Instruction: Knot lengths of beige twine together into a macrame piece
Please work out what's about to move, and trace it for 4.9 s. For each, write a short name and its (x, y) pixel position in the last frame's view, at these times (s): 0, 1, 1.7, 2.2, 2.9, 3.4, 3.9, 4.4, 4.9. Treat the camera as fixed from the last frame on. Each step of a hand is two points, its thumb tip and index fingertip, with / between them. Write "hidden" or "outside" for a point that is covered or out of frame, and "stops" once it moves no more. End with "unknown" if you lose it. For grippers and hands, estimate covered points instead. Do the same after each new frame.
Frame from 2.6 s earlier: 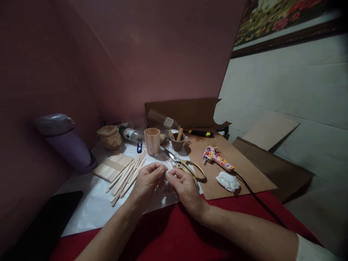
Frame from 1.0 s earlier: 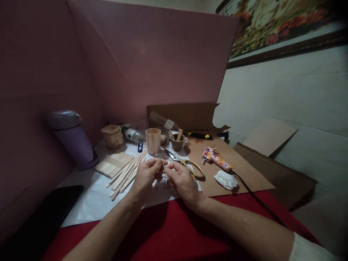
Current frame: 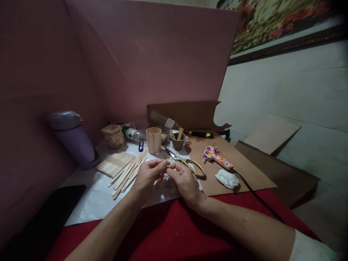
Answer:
beige twine strands: (167, 169) (167, 169) (166, 166) (163, 171) (154, 172) (170, 209) (166, 208) stops
left hand: (170, 162)/(170, 165) (170, 162)/(168, 165) (168, 160)/(168, 162) (165, 160)/(164, 161) (134, 152)/(130, 152) (168, 163)/(168, 162) (168, 163)/(172, 162) (169, 164)/(166, 170) (169, 164)/(168, 169)
right hand: (165, 168)/(166, 174) (166, 166)/(167, 172) (166, 167)/(168, 175) (165, 168)/(167, 177) (172, 166)/(173, 175) (165, 169)/(163, 172) (167, 173)/(168, 178) (166, 179)/(168, 182) (165, 172)/(167, 176)

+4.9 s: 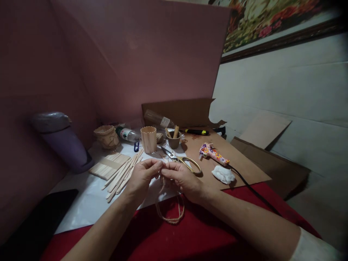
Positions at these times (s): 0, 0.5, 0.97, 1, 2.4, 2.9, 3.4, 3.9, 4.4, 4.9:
beige twine strands: (162, 208) (162, 206) (161, 207) (161, 206) (164, 209) (159, 210) (164, 205) (153, 188) (158, 179) (160, 177)
left hand: (164, 163)/(163, 168) (164, 162)/(162, 168) (162, 161)/(159, 171) (162, 161)/(158, 171) (163, 163)/(161, 170) (163, 162)/(161, 168) (161, 160)/(158, 166) (145, 157)/(139, 160) (157, 158)/(155, 164) (163, 161)/(161, 165)
right hand: (160, 171)/(162, 176) (161, 171)/(164, 178) (160, 171)/(162, 179) (160, 171)/(163, 179) (163, 170)/(164, 179) (161, 170)/(163, 179) (162, 171)/(163, 177) (174, 157)/(177, 168) (171, 159)/(167, 161) (161, 167)/(163, 174)

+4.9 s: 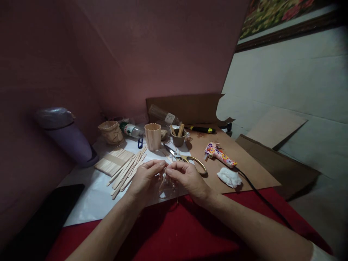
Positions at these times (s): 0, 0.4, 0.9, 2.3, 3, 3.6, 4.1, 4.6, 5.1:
beige twine strands: (165, 179) (164, 180) (167, 181) (165, 167) (160, 161) (160, 161) (159, 163) stops
left hand: (167, 163)/(165, 166) (169, 164)/(167, 166) (171, 164)/(169, 170) (153, 153)/(150, 159) (139, 151)/(141, 154) (134, 151)/(135, 154) (130, 152)/(132, 154) stops
right hand: (165, 169)/(168, 176) (166, 170)/(169, 177) (168, 176)/(170, 179) (174, 169)/(173, 173) (184, 163)/(185, 165) (187, 164)/(187, 167) (176, 167)/(181, 172) (181, 166)/(180, 167) (183, 162)/(180, 165)

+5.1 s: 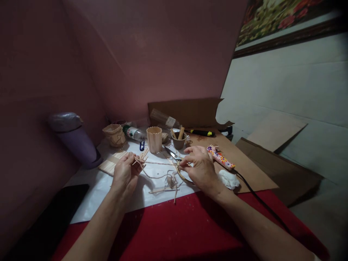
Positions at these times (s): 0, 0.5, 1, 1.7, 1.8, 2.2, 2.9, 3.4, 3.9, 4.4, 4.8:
beige twine strands: (160, 165) (160, 169) (159, 175) (161, 175) (161, 175) (162, 176) (163, 176) stops
left hand: (134, 154)/(134, 156) (137, 153)/(135, 156) (145, 152)/(144, 157) (162, 161)/(161, 163) (162, 161)/(162, 164) (164, 161)/(164, 164) (165, 161)/(164, 167) (167, 164)/(164, 167) (166, 164)/(163, 167) (167, 164)/(164, 168) (168, 165)/(165, 169)
right hand: (182, 164)/(180, 167) (182, 170)/(180, 173) (177, 168)/(172, 166) (160, 168)/(163, 172) (161, 166)/(164, 172) (161, 168)/(166, 174) (165, 171)/(167, 173) (165, 171)/(169, 172) (164, 174)/(166, 173) (164, 174)/(167, 177) (167, 175)/(168, 176)

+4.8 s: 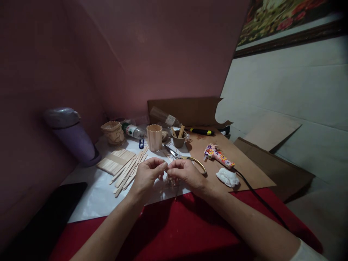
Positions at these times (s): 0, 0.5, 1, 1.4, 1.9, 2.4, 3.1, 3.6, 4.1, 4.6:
beige twine strands: (166, 173) (166, 173) (166, 174) (166, 175) (164, 167) (162, 165) (161, 162) (163, 166) stops
left hand: (169, 163)/(166, 167) (170, 163)/(165, 167) (170, 164)/(164, 167) (170, 165)/(163, 167) (163, 160)/(157, 163) (157, 157)/(153, 157) (144, 154)/(142, 154) (146, 155)/(144, 154) (143, 154)/(141, 154) (141, 154)/(139, 154)
right hand: (168, 173)/(170, 174) (167, 171)/(170, 174) (168, 171)/(171, 174) (168, 171)/(170, 174) (170, 174)/(169, 171) (172, 170)/(168, 170) (173, 165)/(168, 174) (177, 173)/(177, 175) (176, 174)/(171, 181) (169, 183)/(177, 180)

